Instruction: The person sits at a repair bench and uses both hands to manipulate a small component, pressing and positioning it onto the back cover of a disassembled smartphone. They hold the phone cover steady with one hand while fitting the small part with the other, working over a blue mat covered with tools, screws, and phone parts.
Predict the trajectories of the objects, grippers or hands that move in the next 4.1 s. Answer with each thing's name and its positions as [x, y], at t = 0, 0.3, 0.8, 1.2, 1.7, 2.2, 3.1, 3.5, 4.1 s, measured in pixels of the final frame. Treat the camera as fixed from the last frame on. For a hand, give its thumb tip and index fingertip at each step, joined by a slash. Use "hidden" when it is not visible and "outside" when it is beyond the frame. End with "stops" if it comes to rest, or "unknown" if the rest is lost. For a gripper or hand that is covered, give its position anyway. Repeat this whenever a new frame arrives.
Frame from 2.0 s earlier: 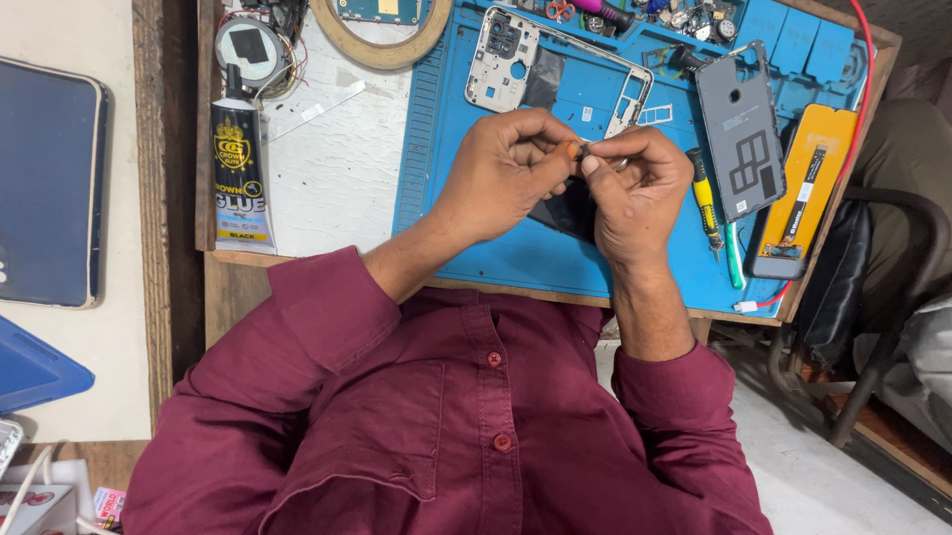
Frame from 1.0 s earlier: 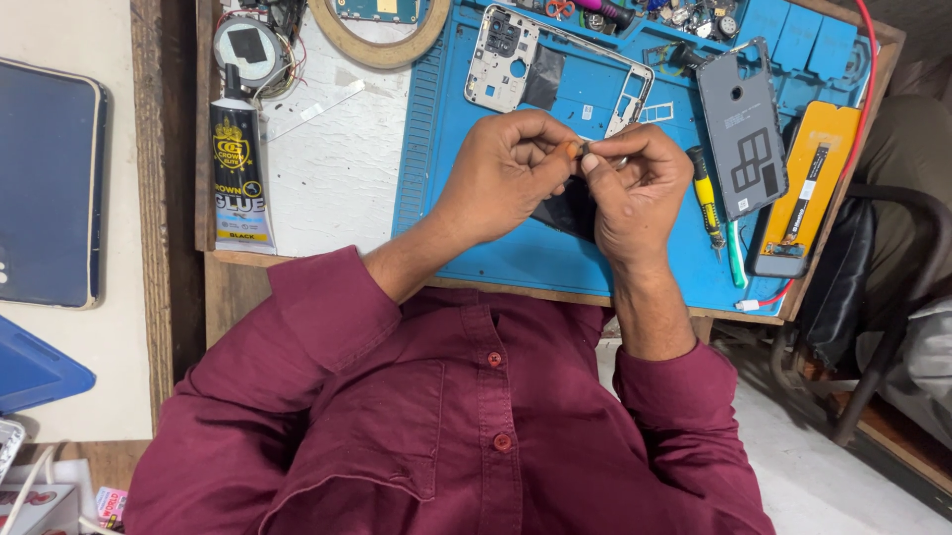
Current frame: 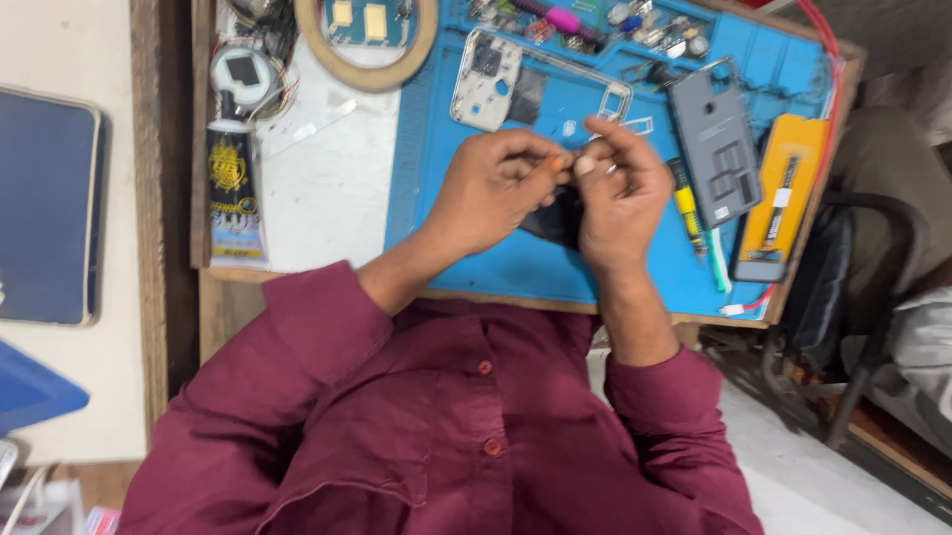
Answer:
tiny dark phone component: [573, 160] [559, 156] [535, 165] [533, 167] [523, 158] [518, 160] [507, 153] [531, 164] [561, 161]
left hand: [556, 167]/[560, 165] [542, 164]/[545, 165] [523, 167]/[527, 166] [515, 165]/[526, 172] [496, 161]/[506, 158] [493, 164]/[498, 159] [483, 145]/[488, 151] [514, 162]/[520, 165] [552, 159]/[560, 163]
right hand: [578, 159]/[583, 142] [580, 155]/[580, 141] [550, 180]/[555, 163] [546, 181]/[559, 170] [541, 176]/[558, 160] [538, 180]/[541, 172] [530, 179]/[533, 159] [549, 179]/[560, 163] [568, 169]/[576, 158]

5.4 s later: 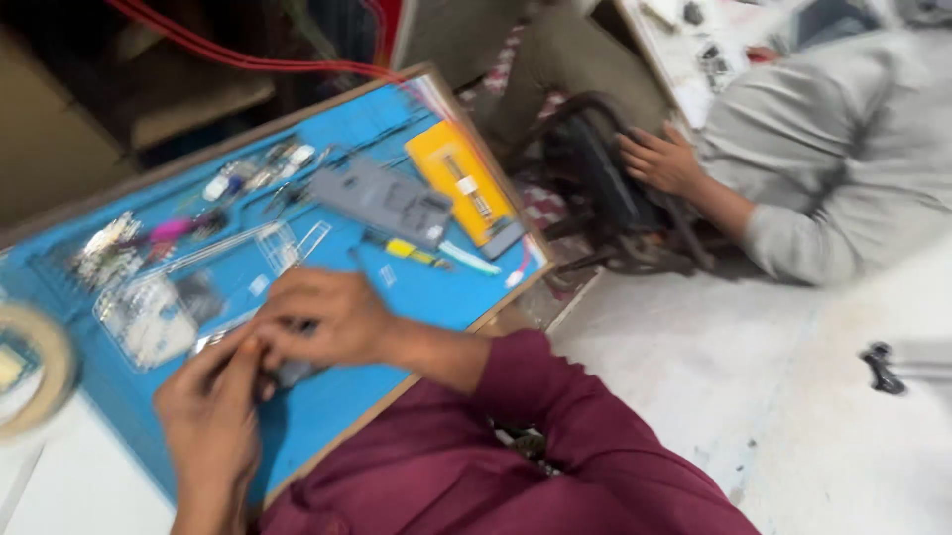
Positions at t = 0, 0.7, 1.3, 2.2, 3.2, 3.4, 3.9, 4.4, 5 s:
tiny dark phone component: hidden [243, 332] [243, 334] [241, 340] [271, 310] [277, 304] stops
left hand: [256, 341]/[261, 325] [238, 342]/[240, 333] [233, 346]/[237, 338] [235, 346]/[234, 341] [268, 331]/[274, 325] [269, 319]/[278, 314] [264, 318]/[276, 311] [262, 318]/[277, 306] [274, 315]/[283, 304]
right hand: [270, 332]/[265, 319] [267, 342]/[256, 326] [262, 345]/[252, 330] [259, 350]/[248, 335] [290, 317]/[272, 311] [301, 294]/[286, 292] [302, 287]/[289, 283] [308, 275]/[296, 269] [302, 286]/[290, 274]

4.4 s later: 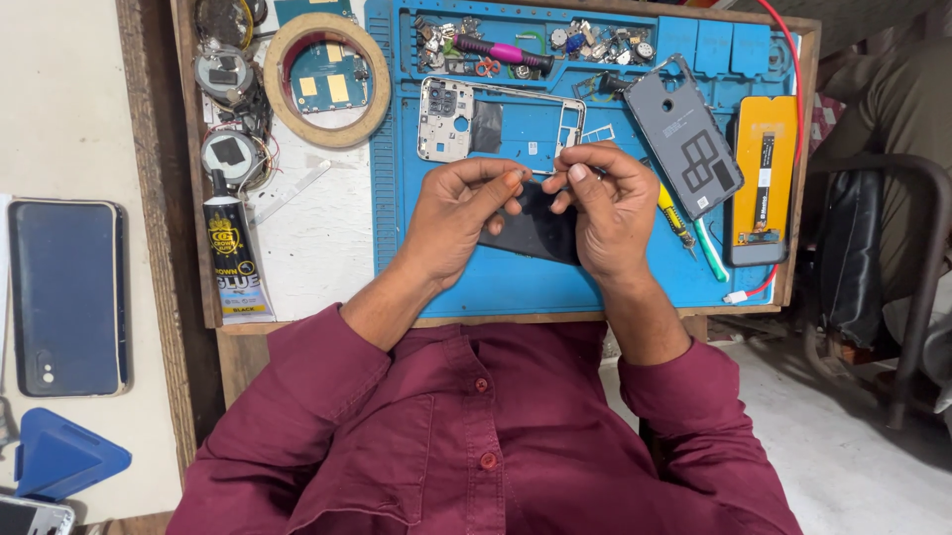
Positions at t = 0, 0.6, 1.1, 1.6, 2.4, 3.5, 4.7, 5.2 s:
left hand: [514, 178]/[526, 176] [522, 182]/[530, 178] [525, 186]/[530, 183] [528, 186]/[531, 183] stops
right hand: [574, 166]/[565, 154] [559, 173]/[559, 155] [544, 192]/[550, 179] [545, 192]/[549, 181] [546, 191]/[552, 183] [546, 193]/[550, 187] stops

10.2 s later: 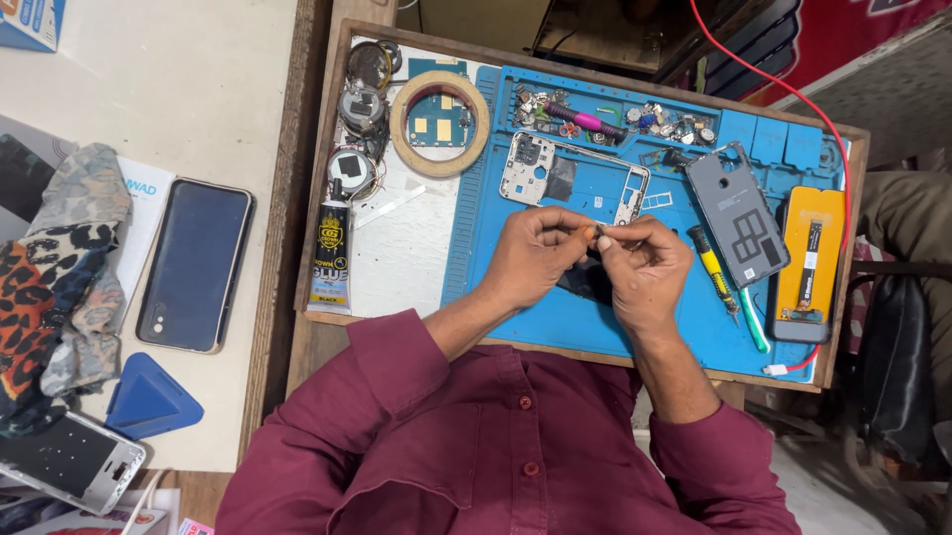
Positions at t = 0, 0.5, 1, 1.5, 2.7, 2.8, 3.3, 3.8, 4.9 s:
tiny dark phone component: [597, 230] [597, 230] [599, 231] [598, 232] [592, 235] [585, 237] [548, 230] [546, 228] [591, 231]
left hand: [592, 236]/[598, 229] [591, 235]/[596, 228] [589, 233]/[597, 229] [592, 236]/[597, 232] [581, 237]/[584, 235] [573, 237]/[574, 235] [536, 228]/[536, 225] [535, 227]/[537, 222] [580, 234]/[587, 230]
right hand: [604, 238]/[608, 233] [602, 239]/[608, 232] [603, 240]/[609, 234] [602, 241]/[609, 235] [599, 244]/[602, 238] [589, 245]/[590, 239] [564, 240]/[560, 235] [560, 241]/[557, 234] [599, 242]/[604, 235]

